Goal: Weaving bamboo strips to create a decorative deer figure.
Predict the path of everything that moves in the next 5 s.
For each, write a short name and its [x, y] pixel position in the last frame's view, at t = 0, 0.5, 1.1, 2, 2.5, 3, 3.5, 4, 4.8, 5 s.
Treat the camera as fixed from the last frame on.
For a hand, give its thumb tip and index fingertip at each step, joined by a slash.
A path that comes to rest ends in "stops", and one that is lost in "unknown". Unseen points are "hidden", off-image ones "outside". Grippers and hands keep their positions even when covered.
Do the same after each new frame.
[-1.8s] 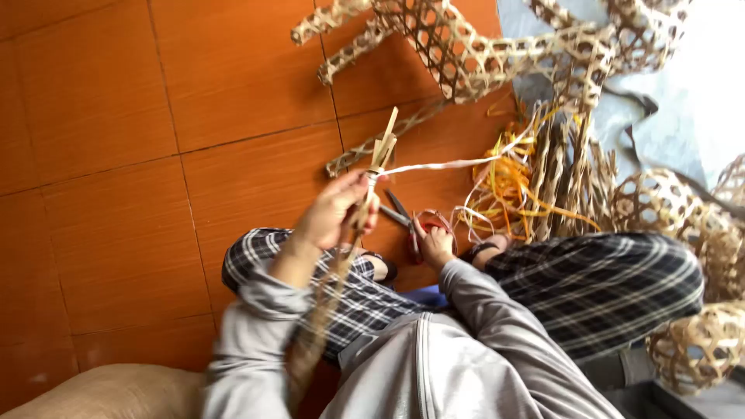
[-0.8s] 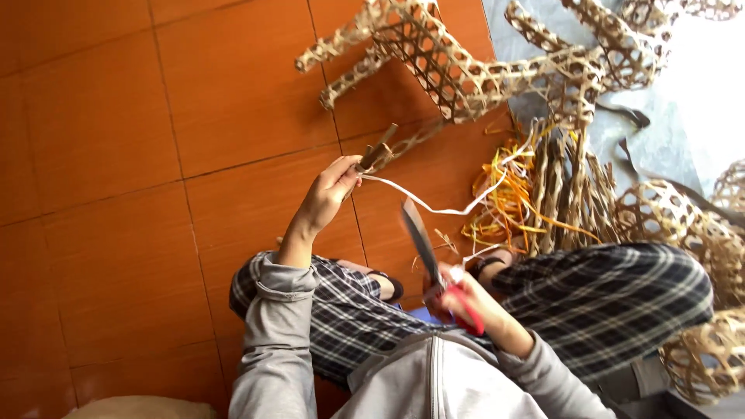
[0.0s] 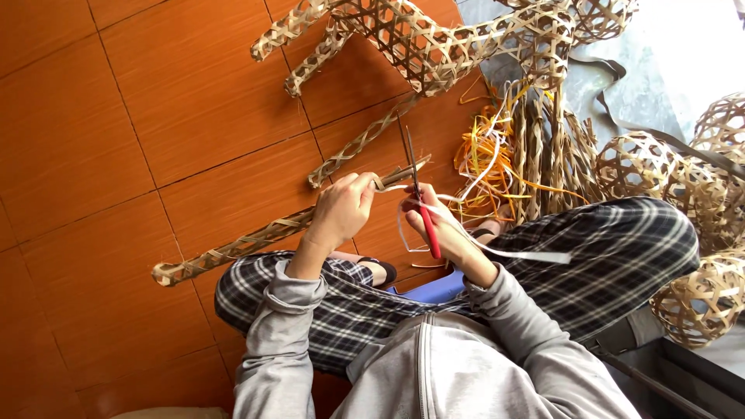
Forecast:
red-handled scissors: [420, 203] [423, 202] [391, 224] [414, 217] [404, 222] stops
long woven bamboo leg tube: [285, 227] [283, 222] [329, 187] [330, 201] [305, 213] [308, 199] [301, 199] [282, 212] [279, 215] [264, 222]
woven bamboo deer figure: [436, 56] [436, 56] [436, 56] [436, 56] [436, 56] [436, 56] [436, 56] [435, 51] [402, 84] [396, 84]
white plastic tie strip: [448, 219] [452, 211] [442, 231] [465, 210] [432, 225] stops
left hand: [373, 185]/[374, 184] [375, 186]/[375, 185] [363, 164]/[353, 148] [367, 174]/[367, 156] [374, 180]/[375, 163] [348, 169]/[348, 133] [348, 159]/[348, 129] [353, 155]/[350, 128] [355, 138]/[353, 128] [363, 139]/[356, 130]
right hand: [407, 213]/[408, 192] [417, 216]/[416, 206] [384, 239]/[382, 237] [410, 228]/[416, 211] [418, 162]/[417, 163] [447, 115]/[443, 114] [440, 85]/[435, 83] [425, 99]/[443, 74] [405, 150]/[440, 87] [405, 151]/[438, 92]

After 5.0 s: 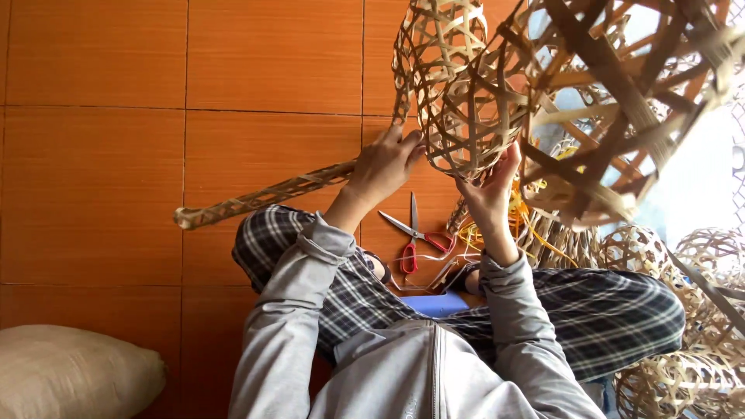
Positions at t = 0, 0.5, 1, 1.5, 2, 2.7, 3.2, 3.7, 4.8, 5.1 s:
long woven bamboo leg tube: [297, 187] [313, 165] [333, 149] [330, 169] [398, 145] [409, 163] [380, 162] hidden [361, 185] [360, 182]
woven bamboo deer figure: [471, 111] [469, 110] [461, 113] [462, 109] [465, 112] [470, 123] [449, 107] [440, 133] [442, 79] [444, 84]
left hand: [424, 147]/[418, 136] [424, 144]/[416, 137] [429, 138]/[410, 132] [417, 143]/[416, 127] [423, 139]/[421, 138] [428, 142]/[427, 159] [397, 106]/[396, 132] [393, 103]/[396, 111] [373, 114]/[378, 140] [374, 116]/[380, 142]
right hand: [455, 172]/[509, 132] [450, 170]/[507, 134] [465, 174]/[521, 132] [485, 127]/[558, 77] [492, 130]/[531, 83] [516, 121]/[514, 93] [478, 165]/[482, 143] [473, 196]/[476, 178] [569, 2]/outside outside

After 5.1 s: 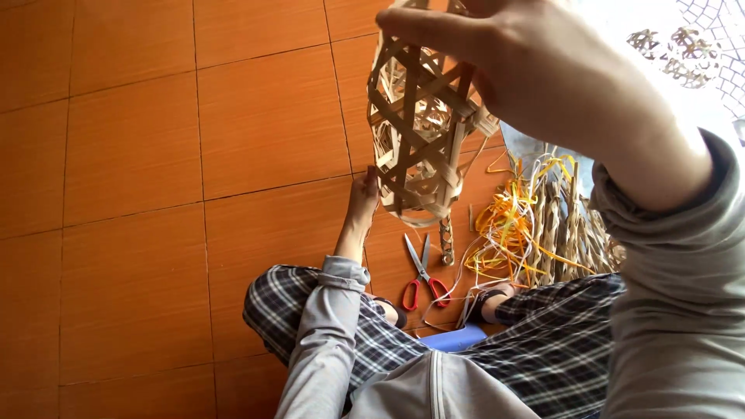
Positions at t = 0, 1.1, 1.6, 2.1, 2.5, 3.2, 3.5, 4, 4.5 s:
long woven bamboo leg tube: [368, 227] [378, 218] [386, 201] [387, 206] [387, 209] [384, 217] [388, 217] [376, 216] [385, 222]
woven bamboo deer figure: [419, 134] [441, 175] [438, 163] [427, 141] [400, 125] [411, 135] [411, 140] [365, 150] [377, 123]
left hand: [370, 166]/[380, 188] [391, 160]/[397, 172] [384, 153]/[407, 165] [389, 157]/[402, 172] [375, 158]/[389, 168] [380, 162]/[392, 176] [380, 161]/[395, 171] [349, 158]/[368, 169] [363, 160]/[383, 170]

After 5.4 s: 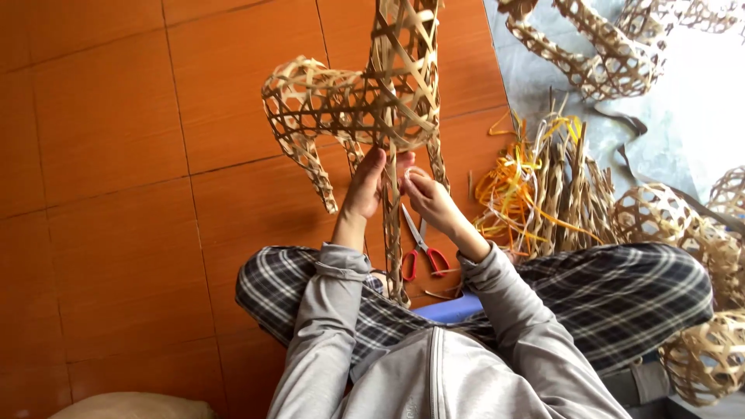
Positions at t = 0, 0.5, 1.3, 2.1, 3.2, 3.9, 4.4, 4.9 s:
long woven bamboo leg tube: [392, 221] [383, 222] [388, 221] [395, 224] [396, 231] [398, 230] [394, 238] [405, 233]
white plastic tie strip: [407, 192] [381, 224] [432, 291] [468, 363] [359, 308] [343, 275] [359, 262] [412, 237]
left hand: [376, 151]/[397, 141] [370, 152]/[385, 153] [380, 156]/[393, 158] [380, 154]/[395, 147] [385, 156]/[399, 153] [389, 158]/[393, 156] [388, 163]/[393, 159] [404, 166]/[402, 160]
right hand: [403, 180]/[399, 187] [461, 186]/[446, 173] [455, 350]/[449, 351] [473, 370]/[457, 358] [409, 159]/[413, 144] [407, 160]/[405, 161] [409, 162]/[405, 149] [398, 176]/[392, 137]

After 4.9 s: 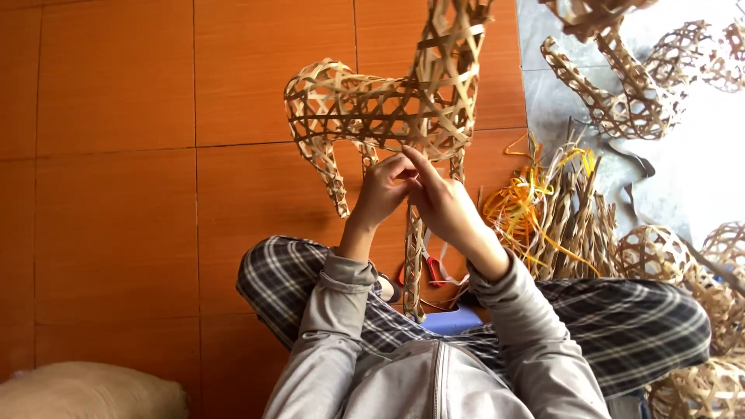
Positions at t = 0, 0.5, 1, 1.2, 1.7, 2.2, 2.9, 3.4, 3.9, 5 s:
woven bamboo deer figure: [431, 119] [428, 116] [406, 115] [419, 106] stops
white plastic tie strip: [440, 254] [409, 224] [427, 236] [408, 231] [391, 210] [390, 229] [405, 210] [435, 194] [429, 190] [446, 190]
left hand: [420, 175]/[419, 168] [415, 167]/[415, 165] [409, 155]/[400, 151] [409, 154]/[396, 151] [393, 158]/[382, 167] [393, 148]/[387, 163] [398, 165]/[397, 155] [402, 165]/[401, 155] [404, 161]/[398, 129] [396, 169]/[398, 171]
right hand: [415, 185]/[416, 145] [429, 173]/[427, 164] [410, 168]/[408, 144] [409, 166]/[405, 144] [411, 161]/[420, 148] [408, 158]/[406, 160] [404, 180]/[402, 162] [408, 180]/[407, 138] [405, 178]/[406, 162] [417, 169]/[423, 152]

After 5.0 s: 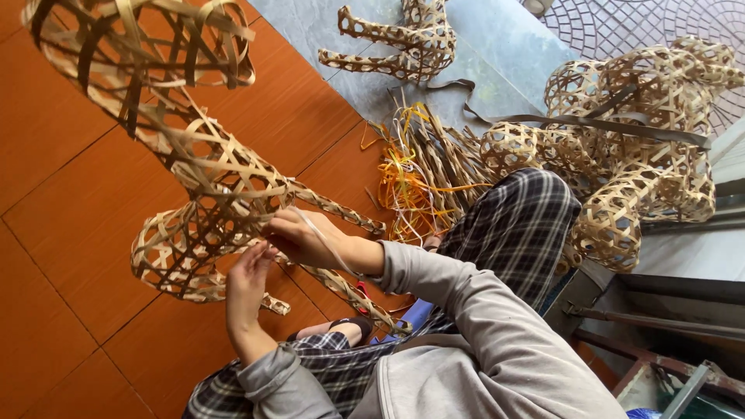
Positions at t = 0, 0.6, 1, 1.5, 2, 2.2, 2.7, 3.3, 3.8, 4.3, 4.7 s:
red-handled scissors: [360, 287] [360, 287] [360, 287] [366, 280] [365, 280] [365, 280] [366, 279] [375, 270] [385, 218] [385, 153] [393, 155]
long woven bamboo leg tube: [340, 287] [300, 236] stops
woven bamboo deer figure: [239, 198] [189, 200] [206, 188] [204, 205] [202, 203] [202, 204] [203, 202] [199, 203] [205, 201] stops
white plastic tie strip: [320, 235] [321, 275] [322, 266] [319, 279] [326, 272] [327, 275] [318, 288] [336, 292] stops
left hand: [269, 252]/[276, 248] [272, 239]/[257, 226] [279, 226]/[261, 217] [242, 238]/[259, 244] [263, 228]/[269, 241] [264, 229]/[268, 238] [263, 231]/[265, 232] [257, 235]/[263, 234] [263, 233]/[268, 233] stops
right hand: [275, 247]/[267, 232] [290, 283]/[279, 275] [344, 292]/[346, 289] [386, 286]/[388, 286] [384, 277]/[387, 279] [384, 280]/[388, 280] [387, 275]/[389, 277] [396, 262]/[395, 261] [409, 216]/[412, 216] [392, 168]/[399, 161] [394, 170]/[403, 157]

